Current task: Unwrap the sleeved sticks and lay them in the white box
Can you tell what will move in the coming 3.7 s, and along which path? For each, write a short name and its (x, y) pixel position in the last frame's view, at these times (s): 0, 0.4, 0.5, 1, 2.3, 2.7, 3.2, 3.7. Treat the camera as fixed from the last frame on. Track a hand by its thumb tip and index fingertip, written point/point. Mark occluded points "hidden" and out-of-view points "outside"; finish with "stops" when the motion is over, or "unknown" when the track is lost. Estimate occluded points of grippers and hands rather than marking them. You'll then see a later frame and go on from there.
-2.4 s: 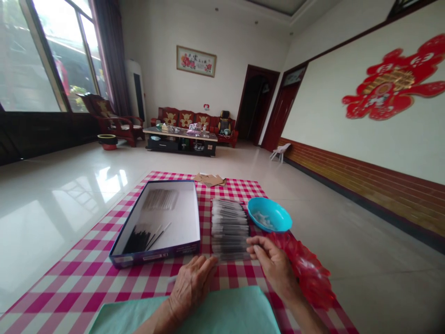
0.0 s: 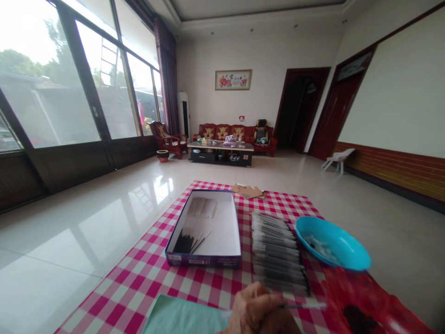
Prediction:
translucent pen barrel: hidden hidden hidden (260, 299) (259, 286) (261, 288) (257, 296) (256, 287)
thin black pen refill: (296, 305) (279, 246) (245, 209) (191, 237) hidden hidden hidden hidden
small white pen cap: hidden hidden hidden (271, 272) (272, 283) (269, 284) (266, 291) (270, 284)
left hand: (282, 313)/(285, 303) (274, 258)/(277, 261) (245, 220)/(249, 227) (196, 233)/(192, 230) (257, 294)/(262, 290) (251, 301)/(263, 292) (261, 295)/(258, 311) (256, 291)/(256, 300)

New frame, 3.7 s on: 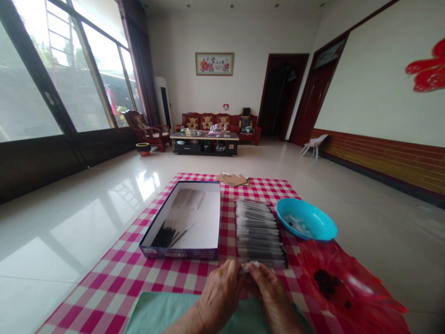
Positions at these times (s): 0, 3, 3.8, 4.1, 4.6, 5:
translucent pen barrel: (240, 270) (213, 195) hidden hidden hidden hidden
small white pen cap: (252, 265) hidden (297, 217) hidden hidden hidden
left hand: (240, 274)/(240, 281) (219, 199)/(218, 198) (245, 281)/(254, 284) (246, 277)/(254, 280) (245, 277)/(252, 278) (244, 278)/(249, 279)

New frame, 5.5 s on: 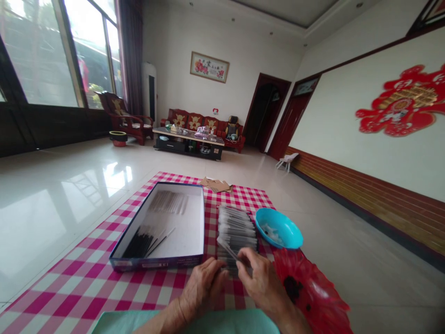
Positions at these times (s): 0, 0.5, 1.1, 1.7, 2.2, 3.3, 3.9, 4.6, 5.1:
translucent pen barrel: (232, 253) (222, 284) (219, 258) (217, 268) (207, 281) (206, 281) (205, 278) stops
small white pen cap: (220, 241) (217, 246) (202, 233) (196, 254) (182, 285) (181, 285) (181, 281) stops
small black pen tip: hidden (226, 326) hidden hidden hidden hidden hidden (229, 273) hidden
left hand: (224, 273)/(227, 266) (224, 260)/(224, 276) (215, 247)/(218, 253) (233, 285)/(240, 276) (224, 284)/(227, 283) (221, 280)/(222, 284) stops
right hand: (241, 262)/(238, 262) (238, 276)/(232, 279) (238, 281)/(233, 295) (246, 276)/(243, 297) (240, 275)/(236, 282) (236, 274)/(232, 278) (234, 274)/(229, 276) (234, 276)/(231, 271) (235, 277)/(231, 269)

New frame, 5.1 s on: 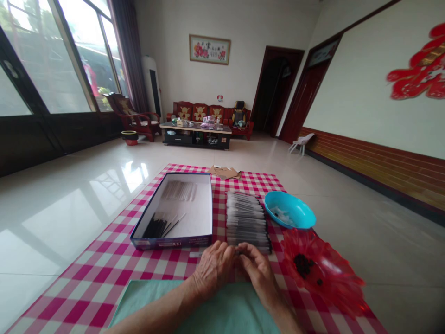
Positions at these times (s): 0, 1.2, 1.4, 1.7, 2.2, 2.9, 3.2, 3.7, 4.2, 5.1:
translucent pen barrel: (217, 253) (213, 254) (213, 253) (212, 252) (214, 254) (211, 254) (211, 256) (208, 256) (156, 224) (149, 207)
thin black pen refill: hidden hidden hidden hidden hidden hidden hidden (205, 212) (192, 219) (165, 225)
small white pen cap: (194, 255) (192, 257) (193, 256) (192, 254) (193, 255) (188, 256) (190, 258) (190, 257) (132, 230) (176, 230)
small black pen tip: hidden (240, 250) (259, 241) (298, 258) hidden hidden hidden hidden hidden hidden
left hand: (232, 256)/(232, 259) (231, 254)/(231, 258) (231, 254)/(233, 256) (230, 254)/(231, 255) (232, 258)/(233, 256) (234, 260)/(232, 261) (235, 260)/(232, 262) (233, 259)/(229, 261) (191, 218)/(189, 228) (151, 207)/(158, 209)
right hand: (242, 253)/(240, 247) (245, 252)/(244, 248) (263, 246)/(261, 239) (304, 258)/(300, 254) (245, 255)/(239, 248) (247, 258)/(243, 247) (252, 255)/(245, 255) (219, 204)/(212, 207) (204, 212)/(199, 217) (177, 227)/(171, 231)

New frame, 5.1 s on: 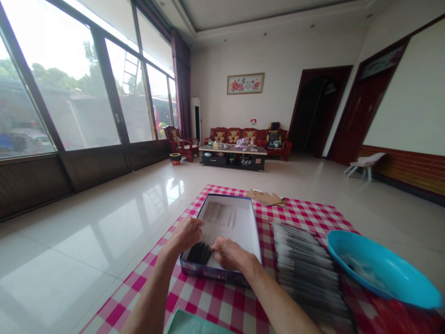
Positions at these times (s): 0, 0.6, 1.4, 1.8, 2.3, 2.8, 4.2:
translucent pen barrel: (196, 228) (244, 250) (263, 273) (265, 273) (268, 271) (269, 270) (264, 272)
small white pen cap: (227, 263) (255, 270) (279, 267) (279, 269) (285, 264) (282, 266) hidden
left hand: (198, 229)/(204, 232) (238, 222)/(237, 221) (269, 273)/(269, 279) (273, 272)/(272, 283) (281, 273)/(282, 284) (277, 275)/(281, 275) (282, 273)/(276, 285)
right hand: (220, 256)/(214, 259) (256, 271)/(248, 264) (282, 264)/(279, 268) (285, 265)/(278, 264) (298, 262)/(284, 254) (286, 265)/(279, 263) (310, 260)/(302, 258)

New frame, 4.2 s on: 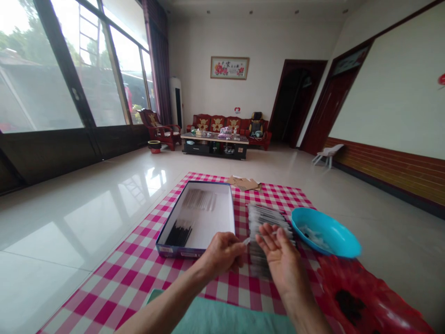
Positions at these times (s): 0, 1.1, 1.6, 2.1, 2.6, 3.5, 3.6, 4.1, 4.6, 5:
translucent pen barrel: (236, 247) (200, 205) (201, 198) (201, 192) hidden hidden hidden hidden hidden hidden
translucent pen barrel: hidden hidden hidden hidden hidden hidden hidden (274, 277) (271, 263) (271, 251)
small white pen cap: hidden (234, 259) (232, 257) (231, 256) (241, 239) hidden hidden hidden hidden hidden
left hand: (252, 246)/(246, 256) (209, 212)/(212, 217) unknown
right hand: (275, 232)/(269, 231) (233, 259)/(225, 274) unknown

